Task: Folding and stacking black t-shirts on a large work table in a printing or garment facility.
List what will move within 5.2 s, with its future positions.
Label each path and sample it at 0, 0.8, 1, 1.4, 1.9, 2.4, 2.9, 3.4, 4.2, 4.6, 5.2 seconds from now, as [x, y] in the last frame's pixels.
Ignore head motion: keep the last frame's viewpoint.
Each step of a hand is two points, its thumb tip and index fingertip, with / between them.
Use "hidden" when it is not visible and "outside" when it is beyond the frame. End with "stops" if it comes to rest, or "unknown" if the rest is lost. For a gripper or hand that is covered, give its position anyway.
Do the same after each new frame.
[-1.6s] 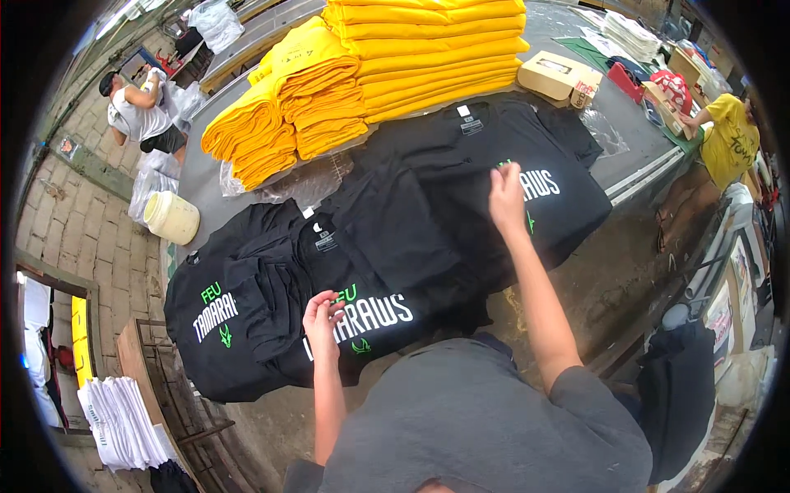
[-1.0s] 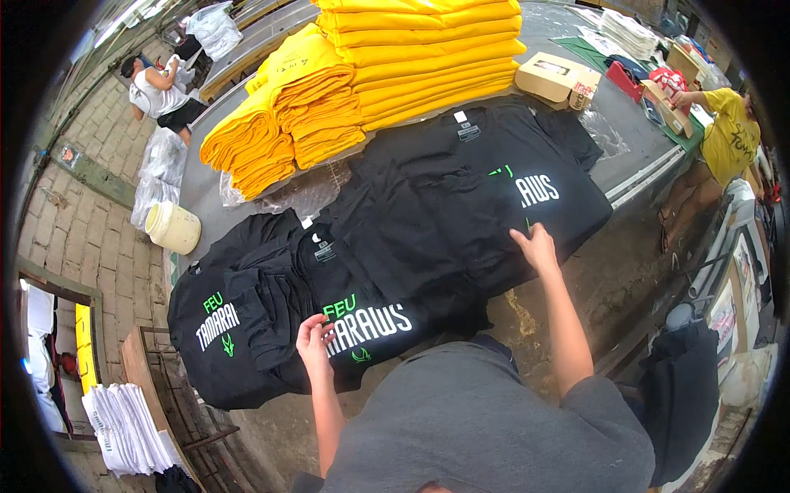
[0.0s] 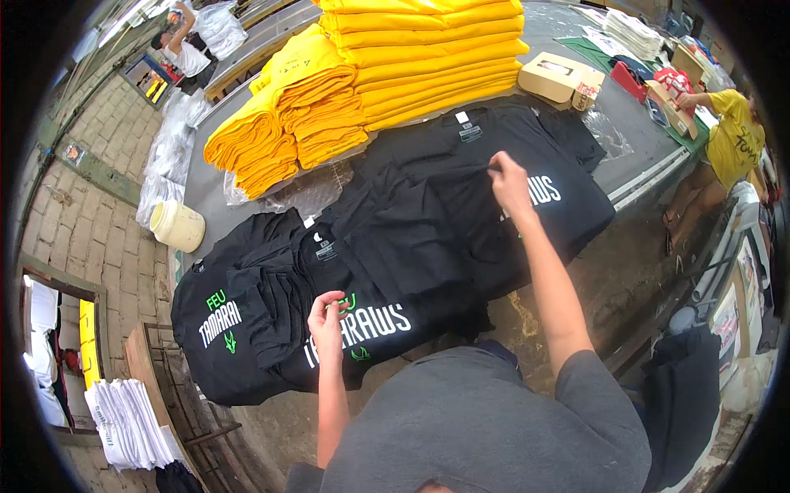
stack of black printed t-shirts: [377, 281] [384, 283] [370, 280] [379, 269] [378, 274] [373, 276] [371, 279] [358, 284] [345, 290] [347, 294] [364, 292]
left hand: [334, 300]/[340, 295] [365, 235]/[358, 220] [420, 237]/[410, 208] [406, 231]/[412, 223] [352, 265]/[354, 260] [446, 234]/[439, 230] [372, 196]/[379, 195] [390, 205]/[377, 203] [411, 205]/[409, 182] [401, 292]/[393, 278] [339, 377]/[326, 368]
right hand: [489, 171]/[494, 165] [393, 246]/[380, 206] [443, 226]/[443, 208] [484, 160]/[488, 164] [462, 208]/[474, 198] [475, 193]/[473, 190] [401, 248]/[388, 217] [471, 197]/[477, 201] [403, 277]/[393, 252] [496, 310]/[497, 321] [473, 332]/[477, 317]

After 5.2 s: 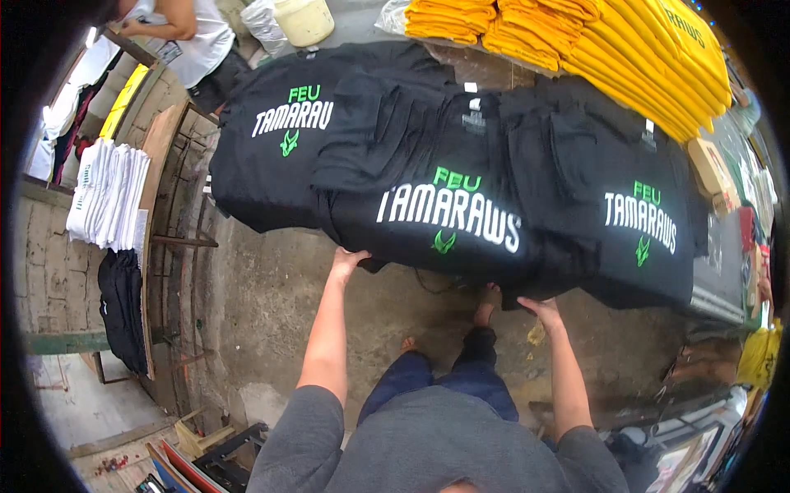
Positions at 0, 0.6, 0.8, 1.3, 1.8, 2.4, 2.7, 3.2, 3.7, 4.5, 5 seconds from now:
stack of black printed t-shirts: [451, 191] [442, 250] [460, 217] [456, 177] [454, 173] [468, 186] [473, 190] [463, 176] [452, 166] [443, 162] [457, 162]
left hand: [369, 254]/[358, 237] [318, 331]/[329, 323] [266, 247]/[278, 232] [341, 126]/[316, 123] [293, 241]/[293, 238] [355, 254]/[364, 251] [339, 251]/[350, 250] [310, 279]/[310, 284] [329, 120]/[332, 107] [298, 213]/[296, 211] [345, 132]/[334, 140]
right hand: [521, 300]/[529, 289] [542, 370]/[535, 358] [596, 273]/[597, 259] [569, 160]/[596, 152] [598, 302]/[594, 297] [542, 287]/[545, 276] [535, 285]/[535, 281] [524, 341]/[525, 340] [609, 199]/[614, 192] [581, 264]/[565, 266] [582, 213]/[598, 216]

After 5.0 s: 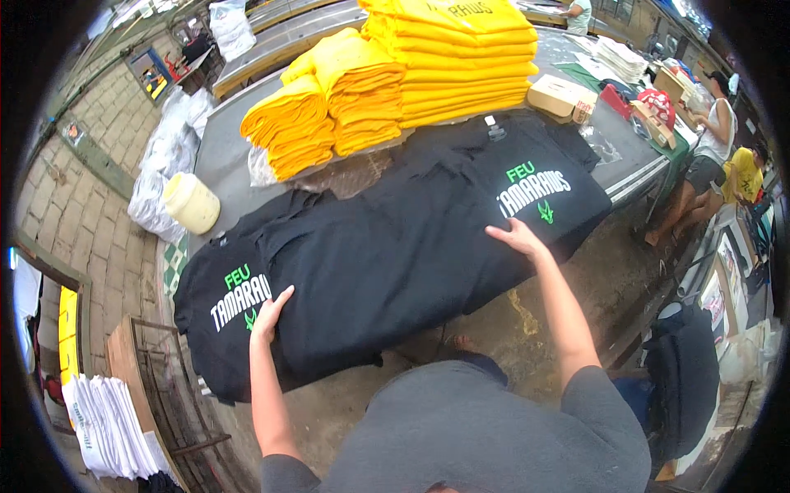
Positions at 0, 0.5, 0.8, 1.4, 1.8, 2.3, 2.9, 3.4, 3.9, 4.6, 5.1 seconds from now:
stack of black printed t-shirts: [385, 265] [395, 262] [395, 281] [545, 235] [623, 159] [610, 160] [615, 151] stops
stack of black printed t-shirts: [531, 185] [531, 185] [531, 185] [531, 185] [531, 185] [531, 185] [506, 199] [521, 189] stops
left hand: [291, 288]/[283, 297] [289, 268]/[301, 268] [268, 260]/[276, 259] [416, 174]/[406, 155] [569, 112]/[559, 107] [578, 148]/[562, 154] [438, 162]/[424, 139] [466, 184]/[469, 175] [473, 205]/[472, 191] [421, 173]/[397, 165] [405, 213]/[385, 199]
right hand: [488, 229]/[502, 217] [467, 222]/[474, 221] [489, 253]/[488, 236] [613, 272]/[613, 256] [671, 180]/[672, 175] [642, 169]/[655, 158] [599, 135]/[596, 120] [549, 135]/[529, 115] [555, 140]/[545, 132] [549, 134]/[541, 124] [552, 131]/[550, 118]

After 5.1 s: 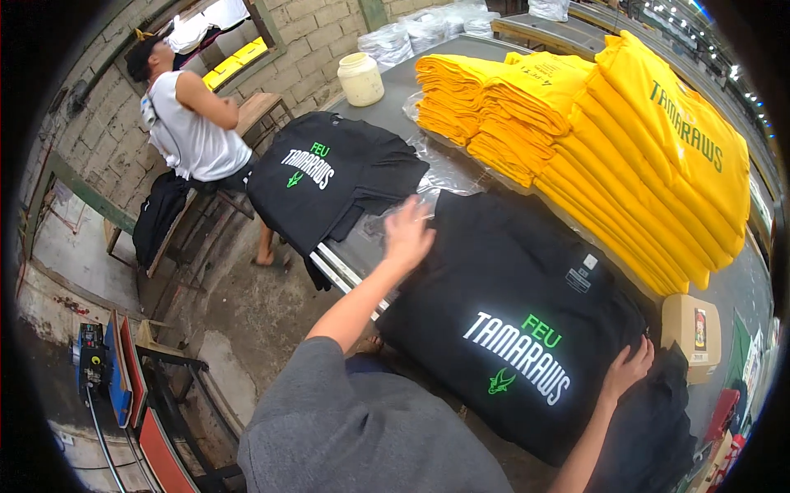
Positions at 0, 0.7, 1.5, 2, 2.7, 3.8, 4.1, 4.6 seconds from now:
stack of black printed t-shirts: [321, 173] [302, 170] [259, 157] [301, 107] [617, 164] [639, 463] [639, 463] [655, 467]
left hand: [429, 233]/[425, 207] [259, 189]/[258, 198] [240, 136]/[248, 137] [191, 56]/[203, 45] [356, 28]/[383, 34] [424, 368]/[419, 371] [534, 444]/[531, 447] [596, 396]/[592, 401]
right hand: [631, 346]/[645, 333] [331, 250]/[346, 257] [303, 157]/[320, 157] [280, 33]/[325, 16] unknown

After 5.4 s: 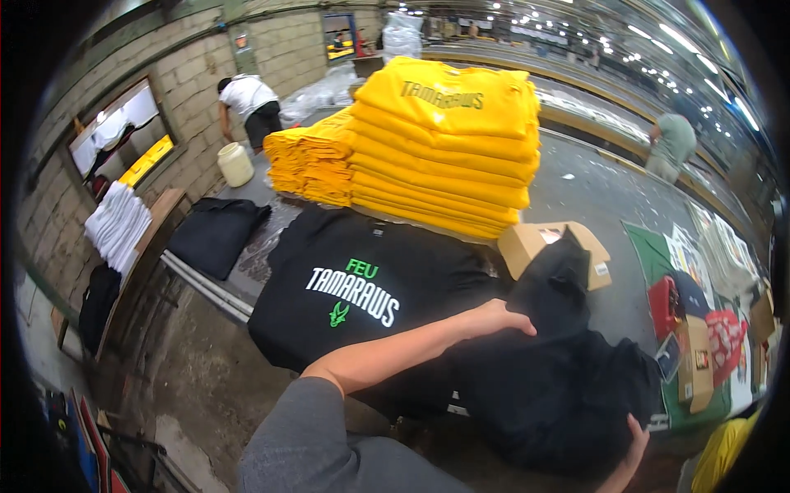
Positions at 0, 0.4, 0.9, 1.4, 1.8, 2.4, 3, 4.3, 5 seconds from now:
stack of black printed t-shirts: [555, 376] [395, 344] [160, 346] [136, 303] [140, 214] [219, 225] [226, 237] [216, 218] [216, 218]
stack of black printed t-shirts: [358, 296] [358, 296] [358, 296] [358, 296] [358, 296] [358, 296] [358, 296] [361, 290] [344, 278]
left hand: [527, 329]/[523, 327] [329, 308]/[344, 285] [128, 356]/[141, 355] [115, 330]/[125, 332] [110, 211]/[117, 214] [189, 222]/[190, 226] [183, 225]/[181, 220] [304, 235]/[301, 235] [302, 227]/[298, 227]
right hand: [633, 418]/[634, 409] [595, 374]/[599, 359] [258, 295]/[283, 270] [190, 267]/[200, 257] [185, 183]/[202, 171] [240, 235]/[260, 243] [240, 266]/[248, 257] [289, 289]/[298, 285] [366, 270]/[387, 261]

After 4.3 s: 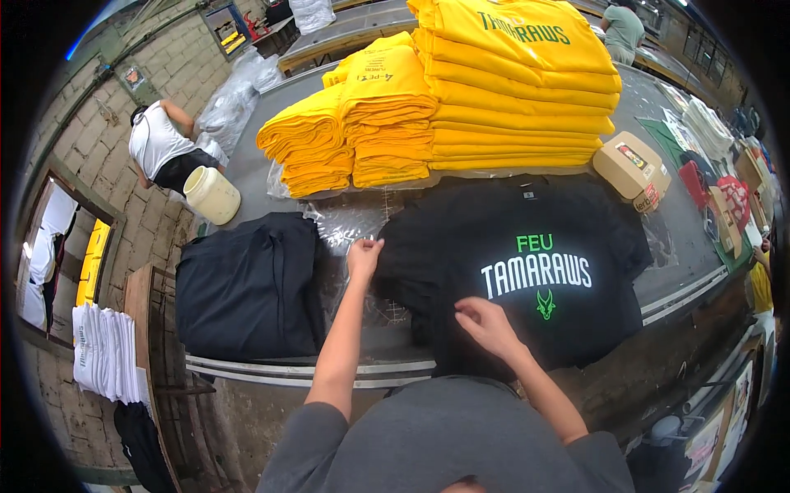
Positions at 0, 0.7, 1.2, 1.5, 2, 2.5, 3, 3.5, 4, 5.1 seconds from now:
stack of black printed t-shirts: [525, 269] [510, 263] [522, 269] [508, 266] [512, 267] [509, 267] [500, 264] [511, 264] [511, 267] [515, 272]
left hand: [379, 240]/[371, 242] [388, 231]/[369, 234] [385, 261]/[371, 268] [374, 251]/[361, 262] [411, 211]/[408, 212] [392, 233]/[389, 236] [397, 221]/[393, 214] [401, 223]/[393, 226] [401, 211]/[407, 210] [395, 262]/[378, 262]
right hand: [459, 317]/[460, 305] [521, 245]/[536, 226] [487, 232]/[494, 238] [516, 247]/[535, 233] [457, 211]/[460, 192] [512, 239]/[515, 229] [517, 237]/[542, 213] [474, 245]/[475, 228] [505, 248]/[522, 222] [510, 259]/[513, 237]

